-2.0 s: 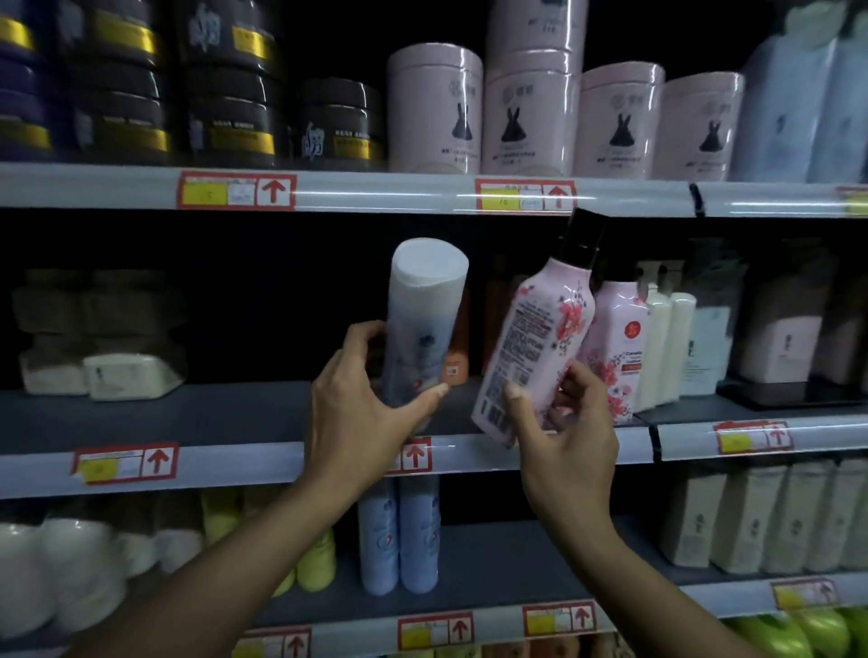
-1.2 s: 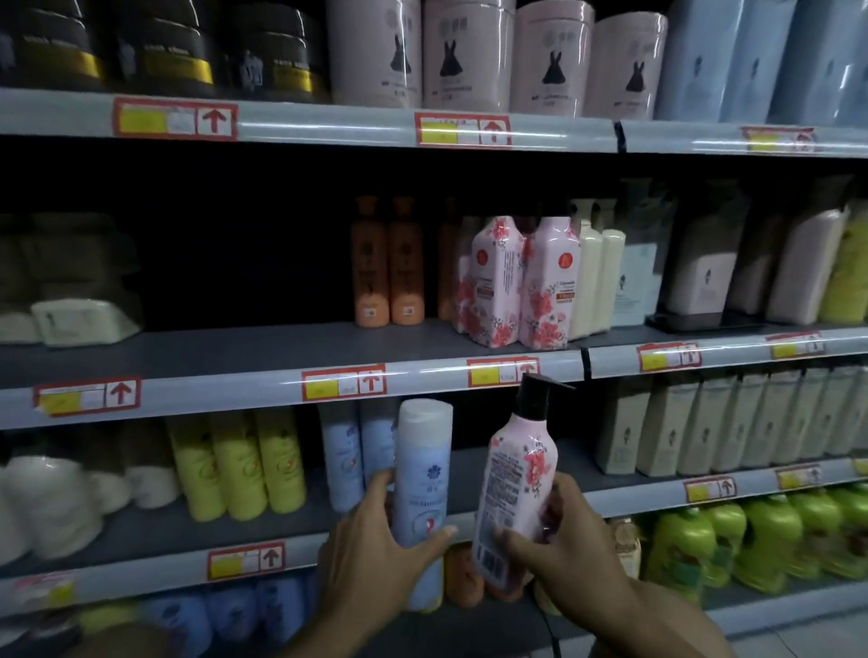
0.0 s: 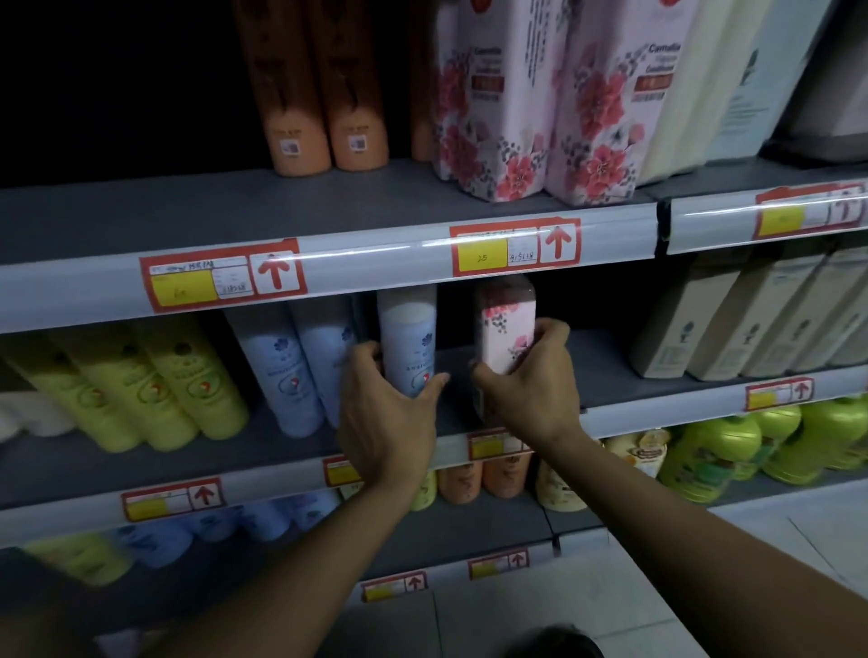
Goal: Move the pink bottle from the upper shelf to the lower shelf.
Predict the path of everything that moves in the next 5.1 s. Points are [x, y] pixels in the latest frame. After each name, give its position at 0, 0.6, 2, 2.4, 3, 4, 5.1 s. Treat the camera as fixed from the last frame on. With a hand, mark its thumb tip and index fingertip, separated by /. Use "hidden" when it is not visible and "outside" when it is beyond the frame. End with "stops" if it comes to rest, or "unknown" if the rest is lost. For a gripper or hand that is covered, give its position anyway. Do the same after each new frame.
light blue bottle with white cap: [408, 346] [402, 356] [381, 338] [392, 354] stops
pink floral pump bottle: [505, 336] [497, 337] [474, 319] [475, 318] [490, 321] stops
pink floral pump bottle: [505, 88] [505, 88] [505, 88] [505, 88] [505, 88] [505, 88] [482, 21]
pink floral pump bottle: [617, 95] [617, 95] [617, 95] [617, 95] [617, 95] [617, 95] [690, 23]
left hand: [446, 369]/[381, 354] [427, 394]/[383, 374] [405, 376]/[390, 400] [421, 390]/[415, 416] [401, 420]/[370, 439] [487, 174]/[463, 144] [571, 71]/outside
right hand: [468, 366]/[527, 335] [479, 378]/[521, 331] [443, 343]/[498, 332] [444, 349]/[502, 333] [472, 376]/[505, 354] [615, 248]/[627, 242] [638, 84]/[769, 21]

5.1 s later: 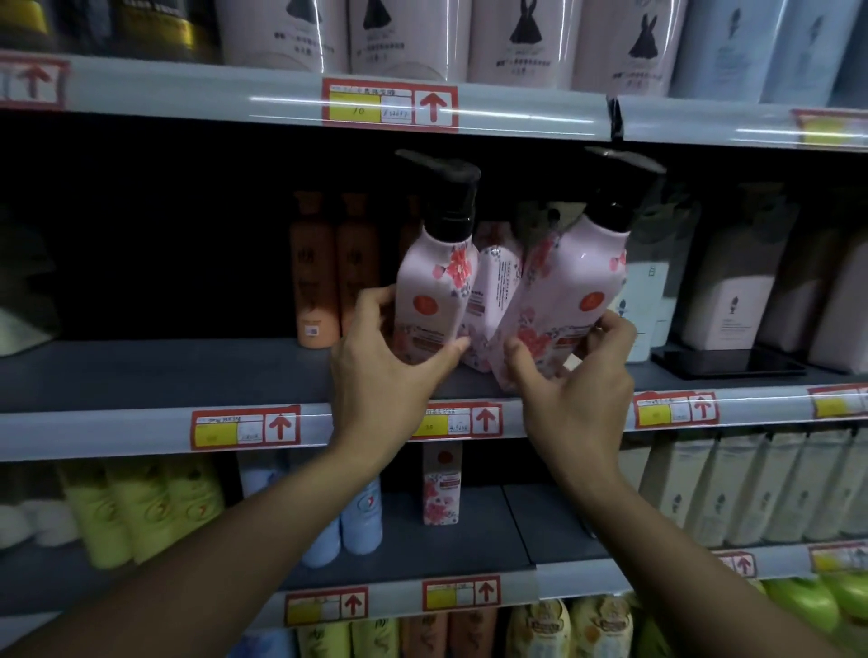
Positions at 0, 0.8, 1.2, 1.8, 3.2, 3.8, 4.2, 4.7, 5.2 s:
pink floral pump bottle: [434, 288] [399, 582] [426, 612] [433, 500] [428, 488] [428, 488] [423, 489] [426, 493] [428, 508]
pink floral pump bottle: [566, 292] [559, 569] [544, 601] [510, 492] [477, 470] [466, 464] [466, 463] [467, 474] [464, 479]
left hand: [467, 337]/[408, 297] [447, 651]/[393, 565] outside/[423, 621] [467, 510]/[428, 494] [446, 520]/[425, 480] [440, 518]/[421, 478] [431, 520]/[417, 478] [420, 533]/[408, 481] [386, 514]/[398, 492]
right hand: [512, 341]/[582, 316] outside/[560, 564] outside/[549, 608] [487, 510]/[520, 495] [452, 506]/[489, 482] [451, 504]/[471, 477] [454, 500]/[473, 475] [465, 512]/[485, 482] [491, 521]/[484, 507]

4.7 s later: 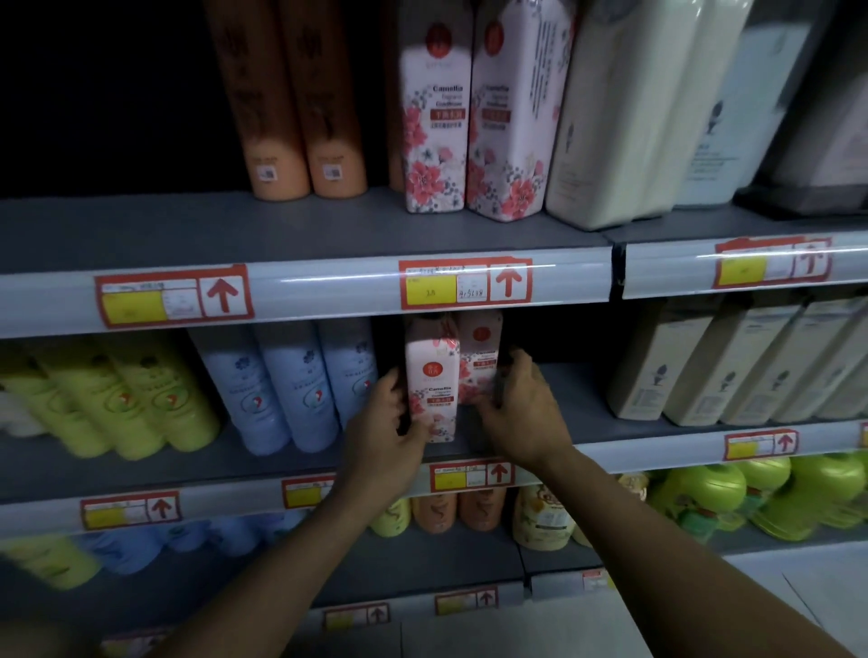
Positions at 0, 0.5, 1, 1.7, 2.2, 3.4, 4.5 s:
pink floral pump bottle: [435, 106] [435, 106] [435, 106] [446, 122] [437, 101] [463, 252] [516, 401]
pink floral pump bottle: [518, 109] [518, 109] [518, 109] [515, 132] [522, 109] [679, 281] [595, 392]
left hand: [425, 419]/[409, 364] [380, 403]/[394, 377] [380, 196]/[392, 154] [438, 55]/[386, 65] [432, 82]/outside [457, 272]/[404, 83] [543, 417]/[507, 354]
right hand: [477, 397]/[500, 364] [511, 407]/[502, 392] [515, 111]/outside [492, 64]/outside [475, 87]/outside [782, 325]/[852, 155] [604, 378]/[611, 355]

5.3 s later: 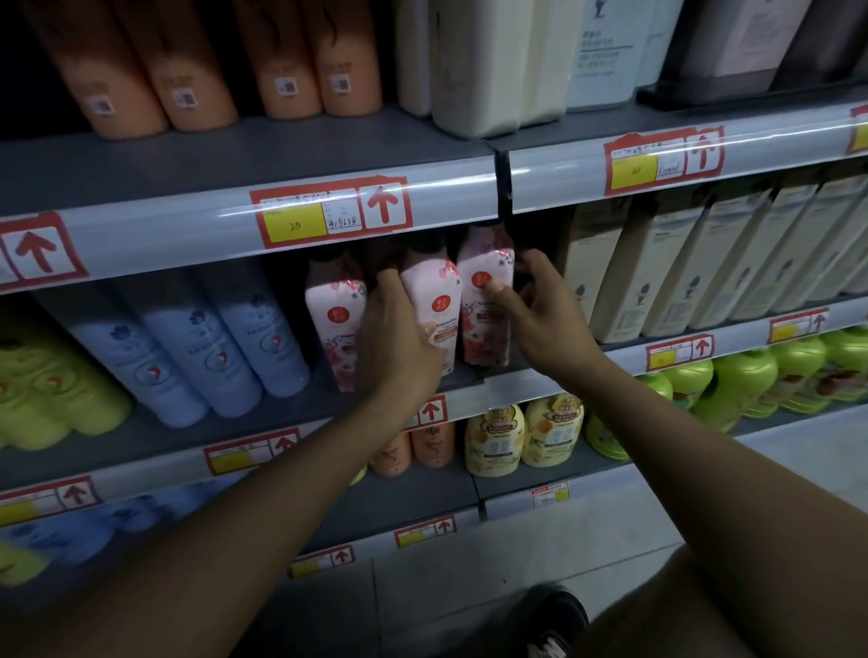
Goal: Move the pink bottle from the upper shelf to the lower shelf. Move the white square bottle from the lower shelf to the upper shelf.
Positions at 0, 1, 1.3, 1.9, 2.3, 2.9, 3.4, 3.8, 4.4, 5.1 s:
left hand: [427, 331]/[405, 292] [384, 372]/[384, 341] [339, 389]/[342, 391] [46, 456]/[28, 472] outside outside outside outside outside outside
right hand: [488, 281]/[500, 276] [456, 328]/[487, 282] [472, 334]/[519, 277] [423, 417]/[429, 400] [323, 461]/[296, 471] outside outside outside outside outside

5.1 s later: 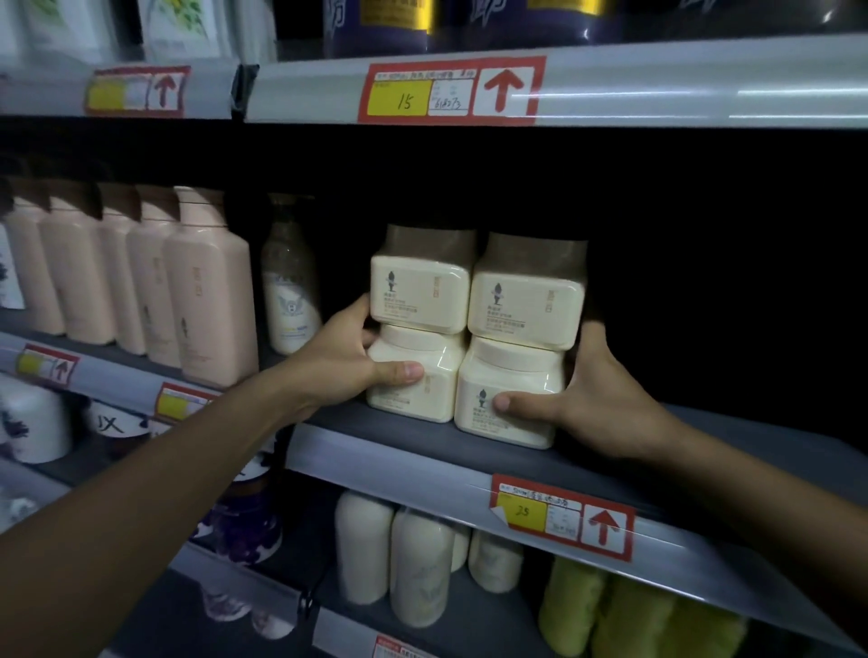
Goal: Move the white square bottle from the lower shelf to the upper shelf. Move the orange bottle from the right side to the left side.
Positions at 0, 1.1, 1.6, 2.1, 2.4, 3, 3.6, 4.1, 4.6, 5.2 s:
stack of cream square jars: [473, 335] [481, 348] [457, 344] stops
orange bottle: outside outside outside outside outside outside outside [850, 381] [842, 384] [804, 361]
left hand: [423, 378]/[409, 307] [437, 413]/[411, 340] [377, 440]/[377, 388] [618, 545]/[653, 498] outside outside outside outside/[810, 373] outside/[795, 374] [831, 422]/[750, 375]
right hand: [495, 407]/[546, 337] [533, 442]/[583, 330] [618, 507]/[633, 396] outside outside outside outside outside outside [853, 439]/outside

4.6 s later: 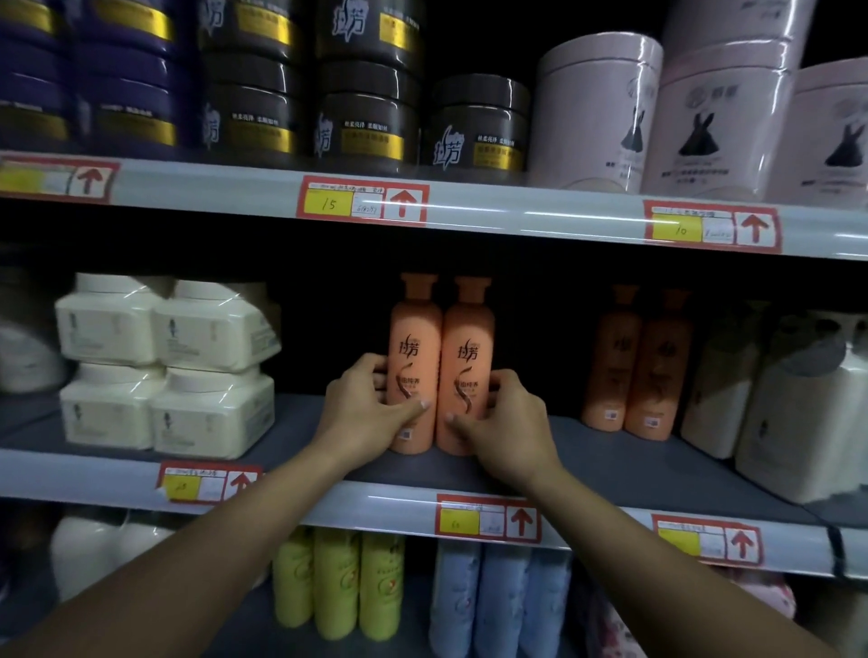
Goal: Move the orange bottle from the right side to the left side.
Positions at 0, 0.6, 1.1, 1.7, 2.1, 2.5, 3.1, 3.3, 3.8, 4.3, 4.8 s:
orange bottle: [613, 362] [613, 362] [613, 362] [613, 362] [613, 362] [616, 356] [604, 355] [605, 359] [568, 380] [421, 374] [407, 369]
orange bottle: [659, 368] [659, 368] [659, 368] [659, 368] [659, 368] [664, 359] [655, 350] [652, 356] [622, 377] [484, 372] [463, 371]
left hand: [428, 401]/[396, 362] [428, 393]/[390, 368] [425, 395]/[391, 368] [430, 421]/[414, 431] [580, 429]/[572, 418] [621, 400]/[574, 386] [615, 391]/[593, 379] [618, 389]/[600, 387] [580, 416]/[554, 373] [428, 409]/[406, 368] [415, 401]/[392, 360]
right hand: [442, 415]/[479, 380] [439, 402]/[476, 383] [441, 413]/[474, 395] [522, 432]/[538, 396] [646, 436]/[664, 412] [657, 417]/[682, 399] [652, 391]/[675, 389] [644, 389]/[671, 389] [606, 409]/[638, 388] [466, 407]/[503, 373] [442, 405]/[481, 375]

